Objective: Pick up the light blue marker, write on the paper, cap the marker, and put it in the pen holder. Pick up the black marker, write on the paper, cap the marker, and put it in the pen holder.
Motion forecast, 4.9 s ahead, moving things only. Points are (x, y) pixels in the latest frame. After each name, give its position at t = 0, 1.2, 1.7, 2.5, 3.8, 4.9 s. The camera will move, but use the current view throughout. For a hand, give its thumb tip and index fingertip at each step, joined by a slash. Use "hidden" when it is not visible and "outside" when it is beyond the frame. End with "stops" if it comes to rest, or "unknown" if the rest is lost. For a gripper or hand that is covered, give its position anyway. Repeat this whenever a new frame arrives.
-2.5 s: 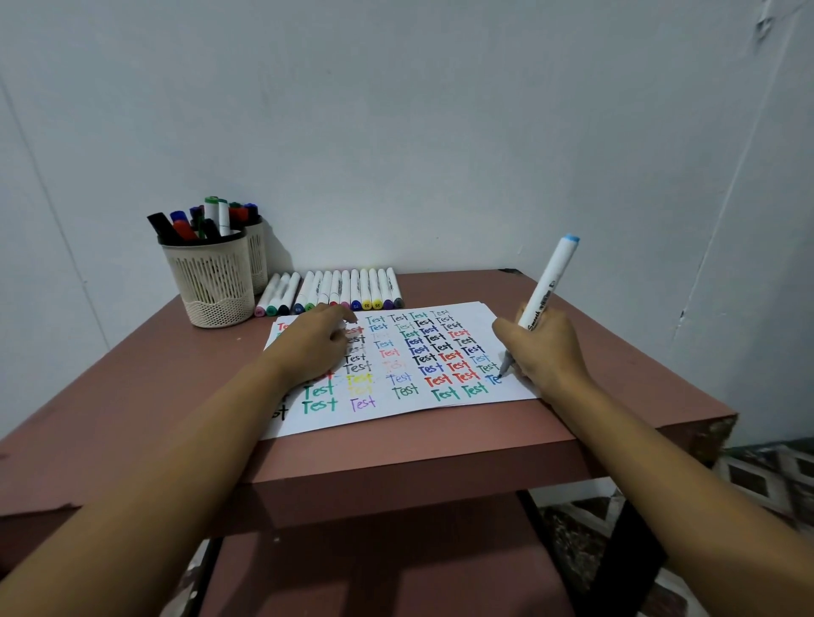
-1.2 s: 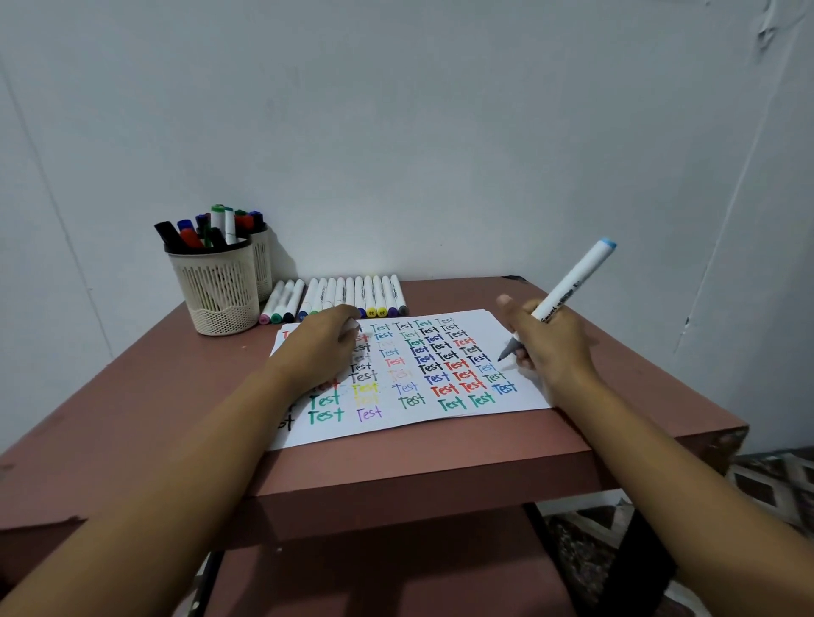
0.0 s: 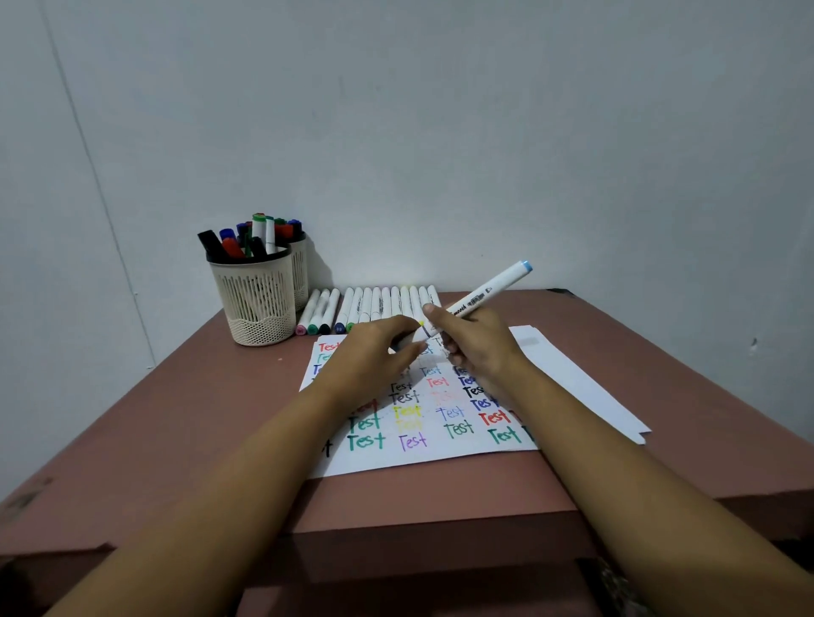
white marker with light blue ends: (471, 303) (375, 286) (233, 160) (274, 239) stops
white marker with gray-black ends: (435, 298) (435, 298) (435, 298) (435, 298) (466, 286) (458, 294)
left hand: (422, 338)/(407, 339) (342, 277)/(340, 273) (206, 112)/(192, 87) (365, 272)/(363, 256) (392, 317)/(395, 310) (425, 315)/(417, 300)
right hand: (423, 308)/(434, 326) (464, 327)/(453, 346) (433, 350)/(425, 352) (431, 345)/(424, 342) (487, 281)/(483, 295) (439, 289)/(438, 300)

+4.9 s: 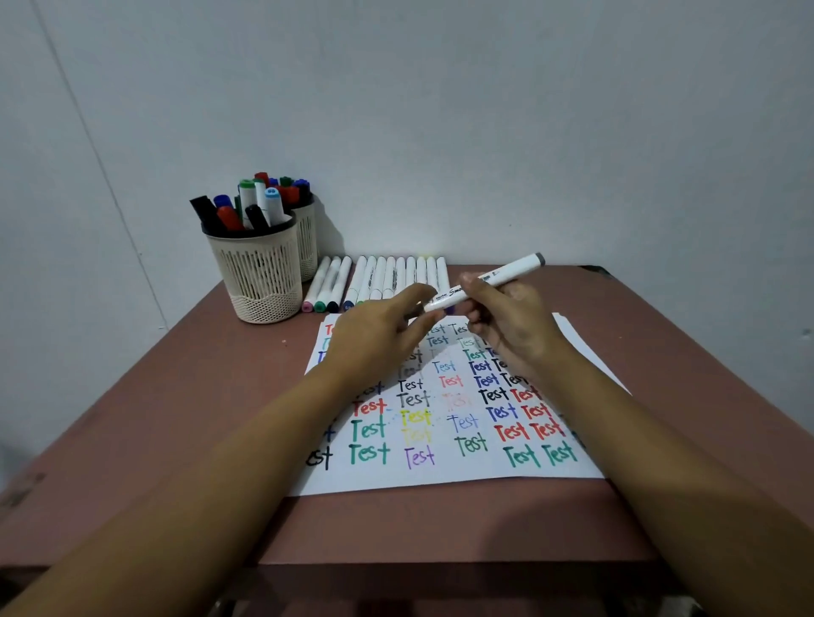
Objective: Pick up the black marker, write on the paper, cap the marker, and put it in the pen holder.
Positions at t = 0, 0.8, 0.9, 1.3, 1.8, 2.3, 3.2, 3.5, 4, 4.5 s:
white marker with gray-black ends: (481, 285) (593, 267) (589, 265) (581, 272) (584, 271) (589, 269) (591, 268) (596, 271) (595, 268) (595, 257)
left hand: (441, 305)/(433, 285) (394, 301)/(393, 276) (399, 304)/(394, 279) (399, 305)/(404, 294) (401, 307)/(407, 300) (402, 307)/(408, 300) (402, 309)/(408, 302) (402, 307)/(408, 300) (402, 309)/(413, 304) (412, 307)/(418, 291)
right hand: (460, 276)/(458, 289) (541, 298)/(546, 293) (539, 295)/(549, 292) (533, 302)/(539, 298) (534, 298)/(543, 298) (538, 296)/(550, 298) (541, 295)/(557, 297) (547, 294)/(558, 296) (547, 294)/(562, 296) (537, 269)/(541, 272)

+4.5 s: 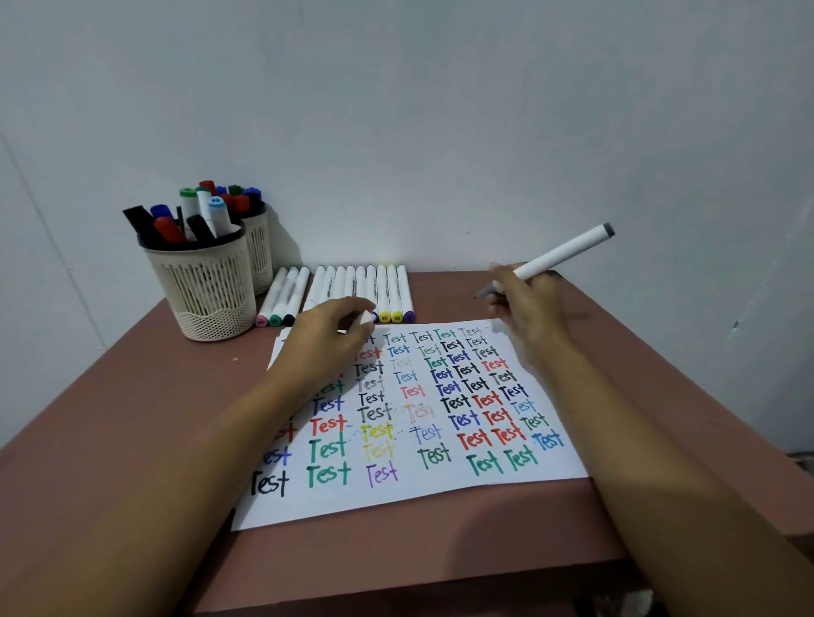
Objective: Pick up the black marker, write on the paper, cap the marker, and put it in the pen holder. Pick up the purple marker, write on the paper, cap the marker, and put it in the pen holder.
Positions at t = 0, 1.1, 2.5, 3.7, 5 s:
white marker with gray-black ends: (546, 261) (444, 291) (186, 137) (229, 212) (229, 212)
white marker with purple ends: (406, 294) (406, 294) (406, 294) (406, 294) (431, 309)
left hand: (370, 316)/(375, 299) (399, 321)/(392, 331) (155, 68)/(143, 54) (366, 334)/(370, 318) (390, 325)/(386, 291)
right hand: (492, 274)/(496, 277) (401, 297)/(406, 315) (408, 334)/(403, 339) (408, 325)/(404, 335) (467, 296)/(458, 304)

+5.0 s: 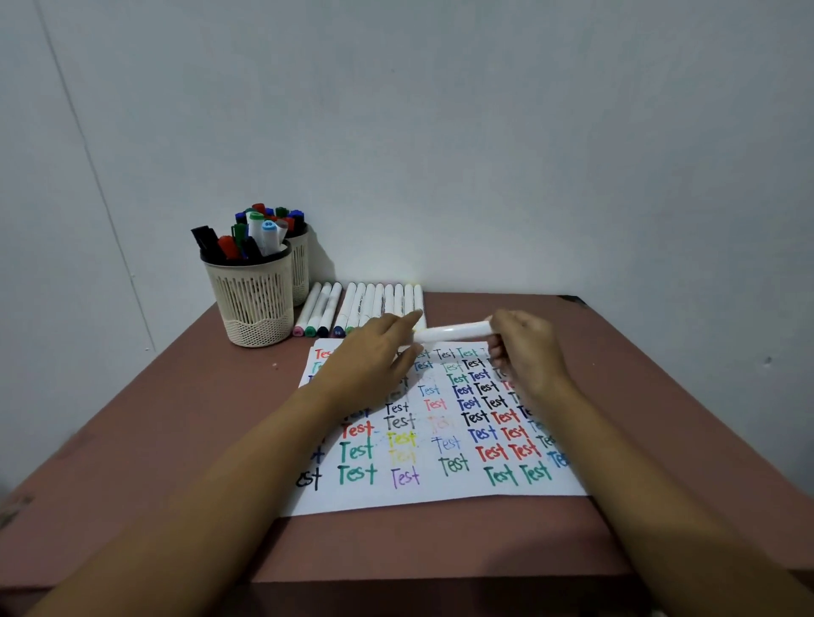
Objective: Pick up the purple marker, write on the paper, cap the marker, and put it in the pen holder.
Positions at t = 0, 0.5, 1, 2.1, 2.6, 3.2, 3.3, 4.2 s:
white marker with purple ends: (458, 332) (465, 329) (486, 311) (566, 310) stops
left hand: (419, 345)/(416, 313) (433, 346)/(428, 331) (435, 335)/(411, 318) (382, 337)/(386, 323) (383, 338)/(390, 328) stops
right hand: (492, 322)/(483, 329) (441, 323)/(440, 335) (479, 294)/(471, 310) (520, 335)/(527, 336) (522, 331)/(530, 335) (528, 327)/(537, 333) stops

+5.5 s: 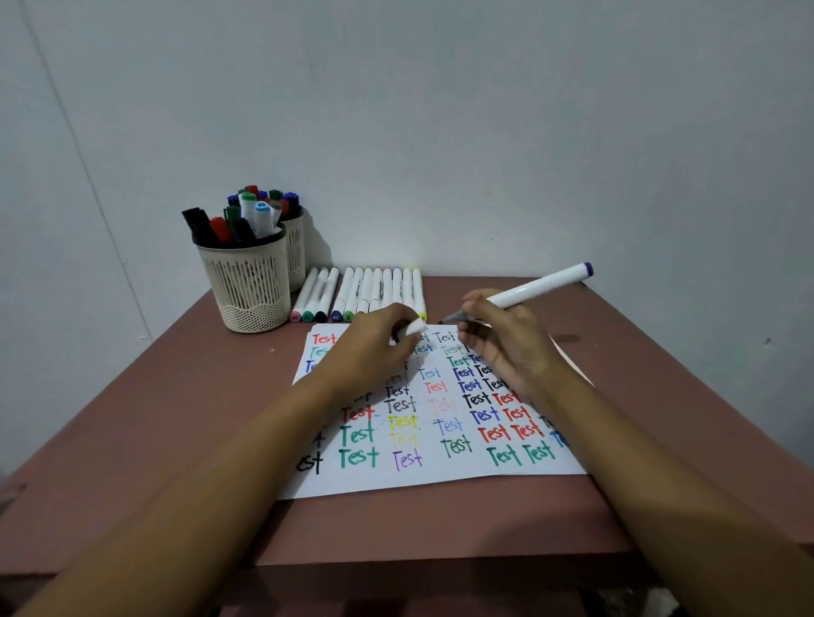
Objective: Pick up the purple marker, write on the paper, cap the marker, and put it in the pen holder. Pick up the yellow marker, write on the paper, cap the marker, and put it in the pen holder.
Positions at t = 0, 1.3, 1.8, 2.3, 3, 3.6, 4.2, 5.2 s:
white marker with purple ends: (519, 295) (489, 304) (356, 262) (213, 133) (249, 199) stops
white marker with yellow ends: (418, 294) (418, 294) (418, 294) (418, 294) (418, 294) (418, 294) (417, 290) (452, 321)
left hand: (420, 328)/(420, 317) (439, 320)/(435, 313) (329, 223)/(322, 216) (192, 76)/(187, 65) (253, 168)/(252, 150) (399, 345)/(389, 321) (400, 347)/(392, 326) (407, 334)/(412, 305)
right hand: (461, 305)/(466, 303) (449, 307)/(449, 305) (452, 349)/(456, 339) (445, 342)/(446, 325) (443, 341)/(444, 325) (444, 338)/(445, 327) (421, 299)/(429, 315) (491, 305)/(478, 315)

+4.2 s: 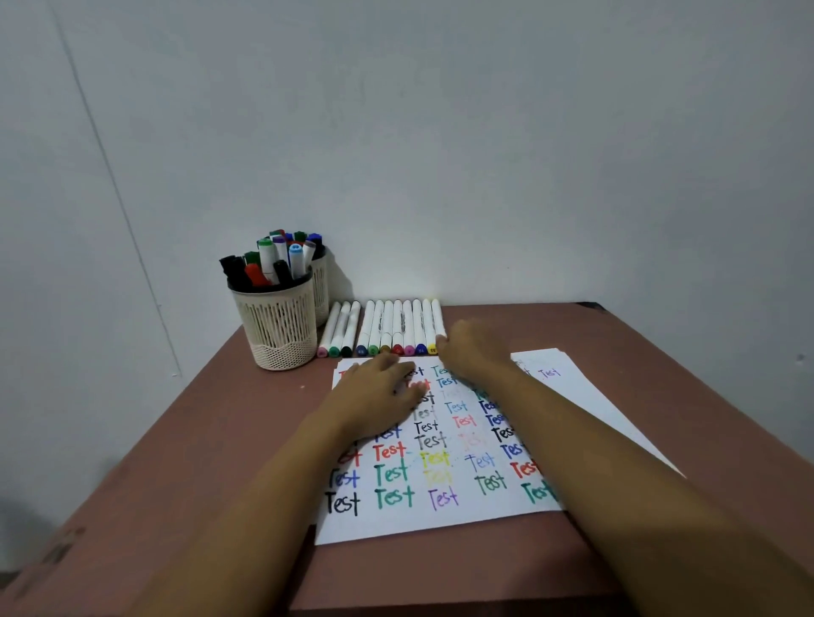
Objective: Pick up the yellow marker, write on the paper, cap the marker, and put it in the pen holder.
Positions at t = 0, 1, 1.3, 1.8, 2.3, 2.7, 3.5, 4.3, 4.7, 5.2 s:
white marker with yellow ends: (439, 323) (479, 357) (492, 355) (496, 354) (628, 320) (612, 329) (610, 333) (615, 332) stops
left hand: (425, 381)/(415, 359) (433, 369)/(435, 339) (446, 369)/(443, 360) (458, 375)/(452, 357) (375, 344)/(392, 331) (383, 346)/(391, 331) (386, 350)/(396, 338) (388, 354)/(399, 343) stops
right hand: (442, 331)/(451, 346) (513, 338)/(501, 348) (475, 354)/(466, 354) (474, 354)/(466, 357) (565, 333)/(574, 332) (552, 353)/(562, 352) (555, 354)/(568, 357) (558, 354)/(573, 356) (560, 354)/(578, 355) (565, 352)/(581, 354)

